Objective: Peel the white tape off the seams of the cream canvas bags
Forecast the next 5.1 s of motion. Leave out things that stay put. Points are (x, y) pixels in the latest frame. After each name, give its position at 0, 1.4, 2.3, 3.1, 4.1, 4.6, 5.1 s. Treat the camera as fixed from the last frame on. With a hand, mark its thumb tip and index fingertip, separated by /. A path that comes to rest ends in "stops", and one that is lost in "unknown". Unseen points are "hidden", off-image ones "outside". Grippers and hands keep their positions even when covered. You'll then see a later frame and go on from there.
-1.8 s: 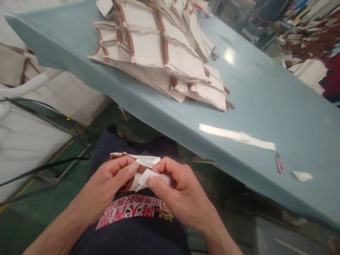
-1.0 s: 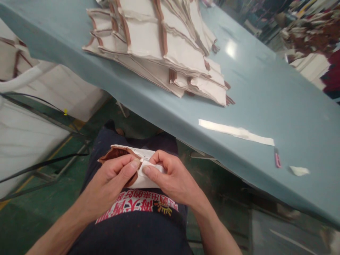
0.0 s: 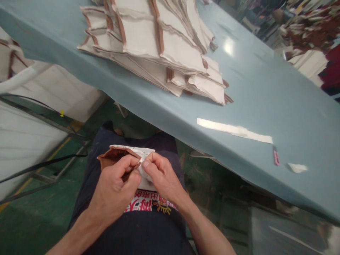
cream canvas bag with brown lining: (135, 159) (130, 164) (138, 179) (142, 170) (129, 174) (143, 200) (137, 207)
left hand: (137, 171)/(141, 176) (123, 170)/(129, 180) (122, 173)/(135, 173) (145, 177)/(128, 190) (151, 185)/(129, 208) (145, 236)/outside (96, 187)/(86, 184)
right hand: (140, 162)/(148, 171) (122, 178)/(149, 175) (131, 171)/(144, 178) (141, 180)/(146, 183) (138, 174)/(143, 182) (149, 164)/(139, 173) (156, 153)/(175, 165)

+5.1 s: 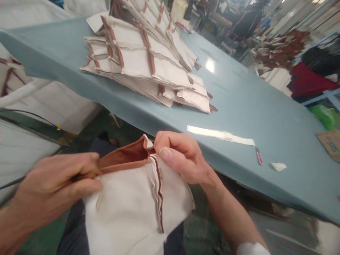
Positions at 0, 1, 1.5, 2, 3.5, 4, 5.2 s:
cream canvas bag with brown lining: (135, 198) (121, 187) (120, 187) (115, 188) (124, 189) (118, 190) (116, 198)
left hand: (102, 182)/(88, 186) (119, 148)/(123, 164) (125, 149)/(126, 158) (117, 148)/(119, 163) unknown
right hand: (150, 152)/(166, 163) (127, 156)/(137, 155) (119, 151)/(138, 149) (117, 154)/(133, 155) (119, 162)/(133, 159) (129, 163)/(135, 165) (119, 166)/(126, 172)

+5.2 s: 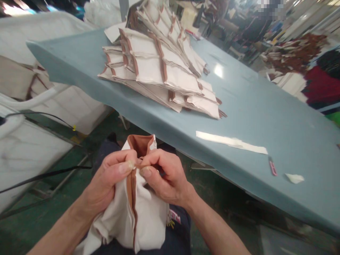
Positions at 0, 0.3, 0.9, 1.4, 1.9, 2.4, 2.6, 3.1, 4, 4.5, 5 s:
cream canvas bag with brown lining: (134, 202) (134, 209) (135, 220) (142, 207) (145, 194) (162, 185) (157, 186) (158, 183) (153, 187) (153, 188) (157, 185)
right hand: (136, 171)/(141, 177) (136, 179)/(155, 179) (121, 209)/(159, 200) (137, 175)/(152, 167) (167, 158)/(173, 166) (156, 156)/(168, 163) (155, 156)/(164, 162) (155, 156)/(165, 160) (149, 162)/(161, 164) (156, 157)/(153, 164) (157, 160)/(160, 162)

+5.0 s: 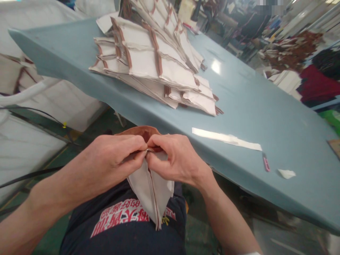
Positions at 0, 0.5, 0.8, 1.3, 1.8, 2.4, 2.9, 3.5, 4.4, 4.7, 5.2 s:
cream canvas bag with brown lining: (149, 181) (155, 179) (156, 180) (151, 180) (147, 183) (151, 182) (153, 188) (139, 194) (149, 171) (148, 172) (148, 175)
left hand: (140, 152)/(134, 165) (143, 152)/(143, 163) (140, 155)/(154, 157) (140, 155)/(137, 169) (148, 158)/(135, 169) (140, 165)/(129, 183) (151, 171)/(130, 189) (114, 153)/(94, 172) (142, 133)/(143, 147) (141, 151)/(142, 165) (144, 155)/(142, 170)
right hand: (149, 156)/(153, 158) (147, 157)/(157, 155) (149, 151)/(155, 153) (153, 162)/(153, 165) (147, 162)/(152, 168) (146, 160)/(156, 170) (151, 158)/(150, 168) (160, 154)/(163, 159) (136, 139)/(157, 142) (139, 155)/(151, 155) (147, 158)/(151, 160)

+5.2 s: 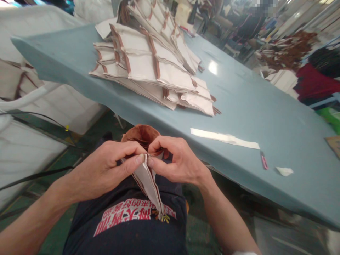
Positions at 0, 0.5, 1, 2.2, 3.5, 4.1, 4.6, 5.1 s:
cream canvas bag with brown lining: (148, 174) (148, 182) (148, 177) (147, 176) (144, 179) (151, 191) (153, 195) (150, 196)
left hand: (144, 155)/(143, 170) (149, 163)/(143, 176) (145, 163)/(147, 173) (130, 163)/(148, 166) (143, 169)/(130, 182) (140, 166)/(126, 189) (139, 174)/(142, 190) (141, 170)/(128, 186)
right hand: (147, 159)/(151, 160) (142, 163)/(156, 163) (151, 165)/(154, 167) (145, 157)/(148, 165) (148, 167)/(147, 176) (140, 172)/(148, 172) (147, 174)/(150, 176) (137, 176)/(153, 176)

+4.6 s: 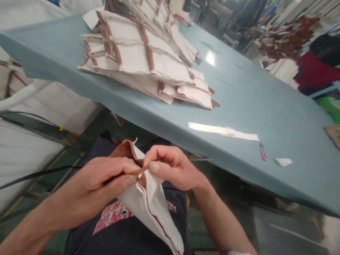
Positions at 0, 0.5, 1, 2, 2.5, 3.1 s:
cream canvas bag with brown lining: (149, 193) (146, 194) (144, 185) (140, 178) (133, 161) (139, 177)
left hand: (134, 171)/(137, 188) (137, 167)/(124, 184) (135, 148)/(120, 173) (140, 148)/(134, 170) (134, 132)/(129, 149) (132, 176)/(125, 198)
right hand: (140, 171)/(146, 173) (131, 174)/(149, 173) (144, 158)/(149, 165) (136, 160)/(141, 156) (131, 147)/(137, 138) (137, 150)/(121, 148)

